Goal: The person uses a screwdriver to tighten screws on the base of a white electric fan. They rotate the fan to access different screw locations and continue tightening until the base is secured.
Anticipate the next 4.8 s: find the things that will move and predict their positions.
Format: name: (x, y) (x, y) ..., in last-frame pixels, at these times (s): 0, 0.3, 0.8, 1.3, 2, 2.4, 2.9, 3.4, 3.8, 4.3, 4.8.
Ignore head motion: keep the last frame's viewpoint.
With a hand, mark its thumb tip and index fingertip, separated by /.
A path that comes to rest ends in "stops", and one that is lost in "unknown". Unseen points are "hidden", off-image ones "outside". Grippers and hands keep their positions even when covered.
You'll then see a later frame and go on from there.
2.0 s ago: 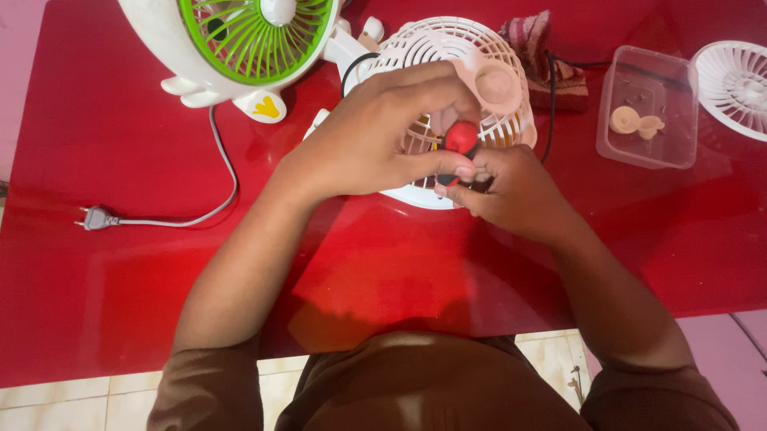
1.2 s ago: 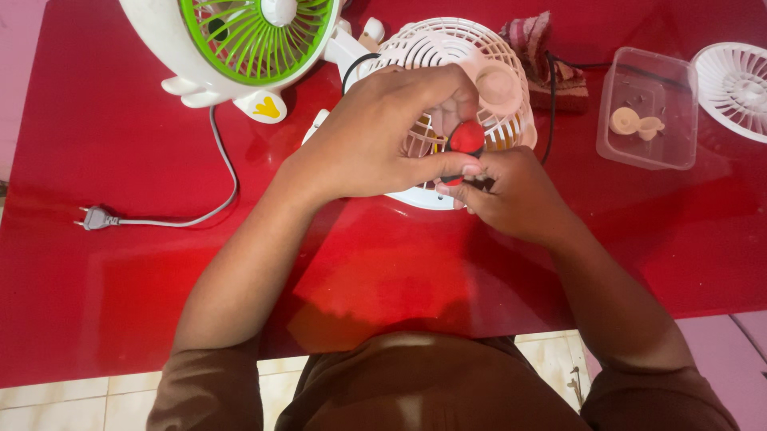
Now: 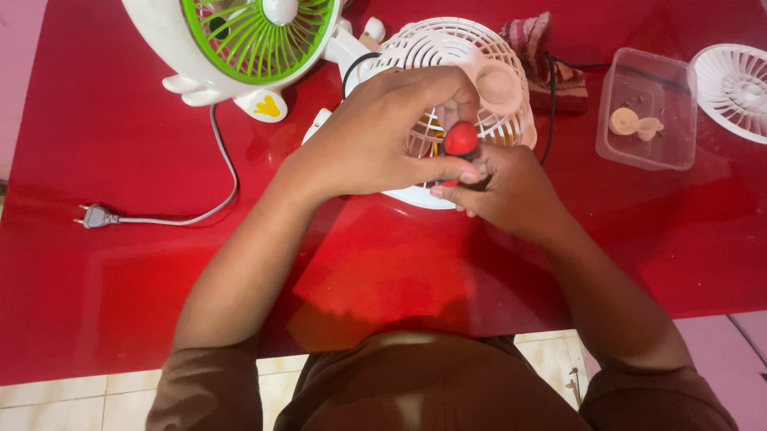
left hand: (467, 180)/(459, 123) (475, 171)/(483, 118) (469, 178)/(475, 117) (466, 179)/(455, 120) (467, 172)/(463, 110) (460, 175)/(461, 116) (479, 178)/(469, 107) (466, 177)/(476, 112) (485, 186)/(487, 111) (463, 171)/(492, 117) (480, 185)/(466, 117)
right hand: (442, 192)/(456, 188) (454, 188)/(461, 188) (447, 193)/(460, 190) (449, 191)/(468, 190) (446, 190)/(453, 179) (449, 191)/(459, 184) (470, 184)/(460, 188) (467, 185)/(459, 191) (449, 190)/(459, 187) (452, 187)/(454, 187) (464, 188)/(457, 181)

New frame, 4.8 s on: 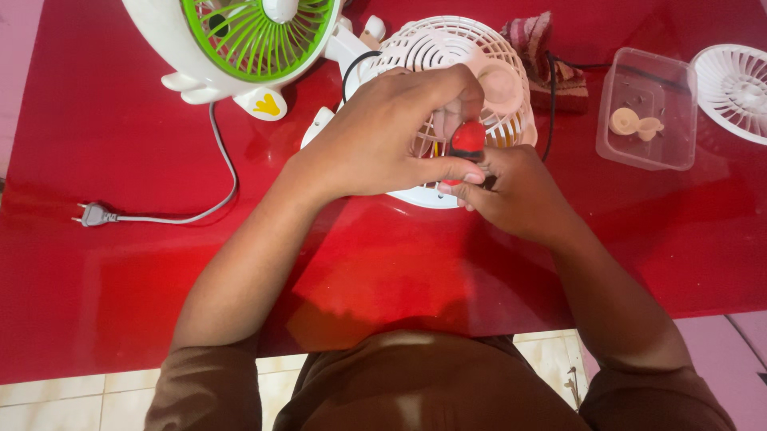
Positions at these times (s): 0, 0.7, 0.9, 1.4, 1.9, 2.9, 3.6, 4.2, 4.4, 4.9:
left hand: (482, 185)/(468, 116) (472, 176)/(464, 117) (469, 170)/(492, 111) (456, 166)/(488, 121) (472, 179)/(471, 117) (465, 166)/(484, 102) (471, 171)/(475, 100) (481, 187)/(480, 122) stops
right hand: (464, 188)/(458, 181) (449, 192)/(450, 180) (451, 183)/(456, 185) (458, 182)/(455, 182) (448, 192)/(457, 184) stops

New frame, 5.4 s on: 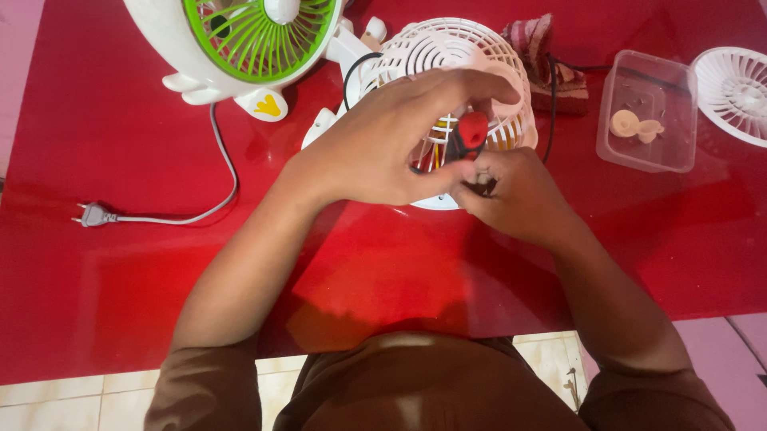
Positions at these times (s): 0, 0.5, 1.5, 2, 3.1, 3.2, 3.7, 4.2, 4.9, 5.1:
left hand: (476, 174)/(496, 103) (474, 177)/(476, 103) (475, 189)/(477, 124) (472, 168)/(498, 106) (466, 172)/(492, 126) (478, 175)/(495, 123) (462, 171)/(487, 105) (480, 174)/(492, 119) (473, 169)/(489, 116) (474, 172)/(480, 115)
right hand: (454, 190)/(471, 186) (454, 190)/(463, 182) (452, 192)/(464, 184) (455, 192)/(463, 182) (456, 194)/(468, 187) (453, 192)/(465, 184) (454, 192)/(462, 182) (451, 189)/(456, 178) (455, 190)/(465, 181) (454, 189)/(465, 182)

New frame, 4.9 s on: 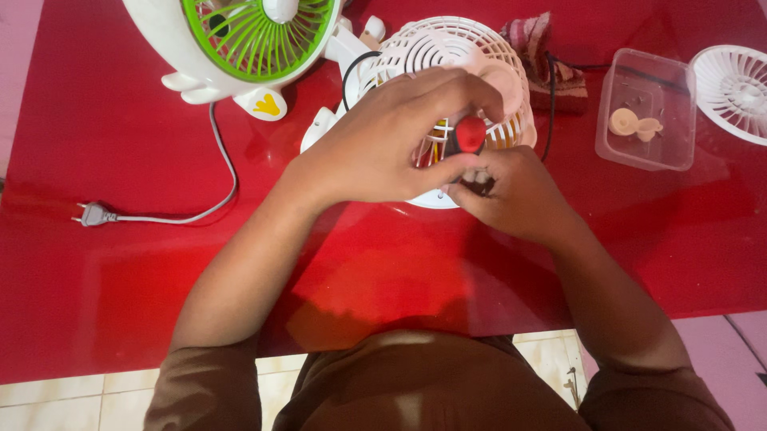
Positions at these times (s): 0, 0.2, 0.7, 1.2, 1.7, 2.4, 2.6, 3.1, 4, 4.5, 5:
left hand: (472, 169)/(488, 116) (473, 172)/(478, 116) (479, 170)/(479, 99) (473, 176)/(472, 101) (475, 180)/(474, 98) (478, 170)/(488, 112) (471, 180)/(486, 111) (475, 173)/(495, 88) (468, 173)/(491, 92) (468, 164)/(494, 91) (469, 163)/(487, 96)

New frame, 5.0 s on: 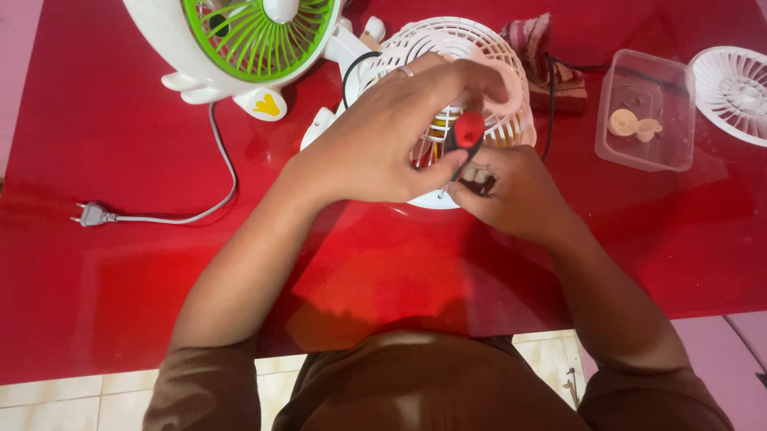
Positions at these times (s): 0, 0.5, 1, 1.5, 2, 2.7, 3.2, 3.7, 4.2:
left hand: (468, 162)/(486, 95) (464, 165)/(485, 97) (474, 169)/(491, 95) (467, 174)/(472, 120) (469, 168)/(487, 110) (476, 171)/(474, 100) (480, 185)/(489, 131) (476, 178)/(493, 135) (482, 174)/(488, 125)

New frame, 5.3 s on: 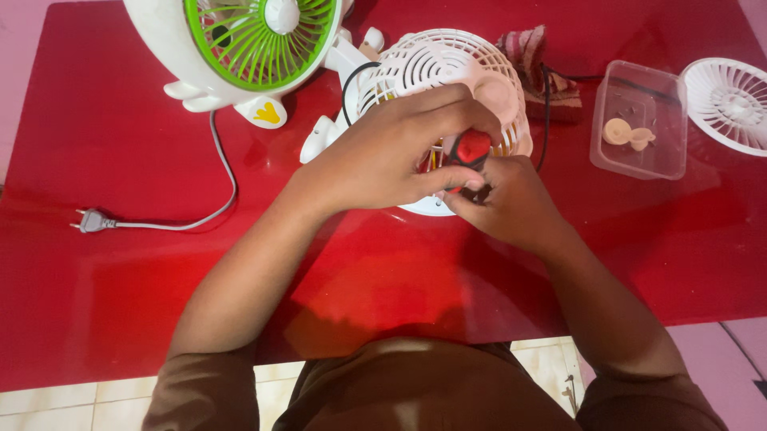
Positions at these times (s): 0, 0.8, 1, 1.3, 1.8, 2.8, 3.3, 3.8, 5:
left hand: (473, 186)/(491, 136) (470, 190)/(478, 132) (466, 178)/(492, 137) (472, 182)/(490, 131) (483, 189)/(493, 118) (480, 167)/(477, 122) (481, 165)/(483, 115) (464, 161)/(481, 113) (478, 166)/(475, 125)
right hand: (448, 198)/(457, 185) (450, 198)/(459, 187) (451, 196)/(465, 189) (450, 194)/(462, 189) (452, 193)/(455, 180) (447, 194)/(438, 178) (451, 195)/(442, 170) (449, 193)/(450, 178) (450, 196)/(437, 173)

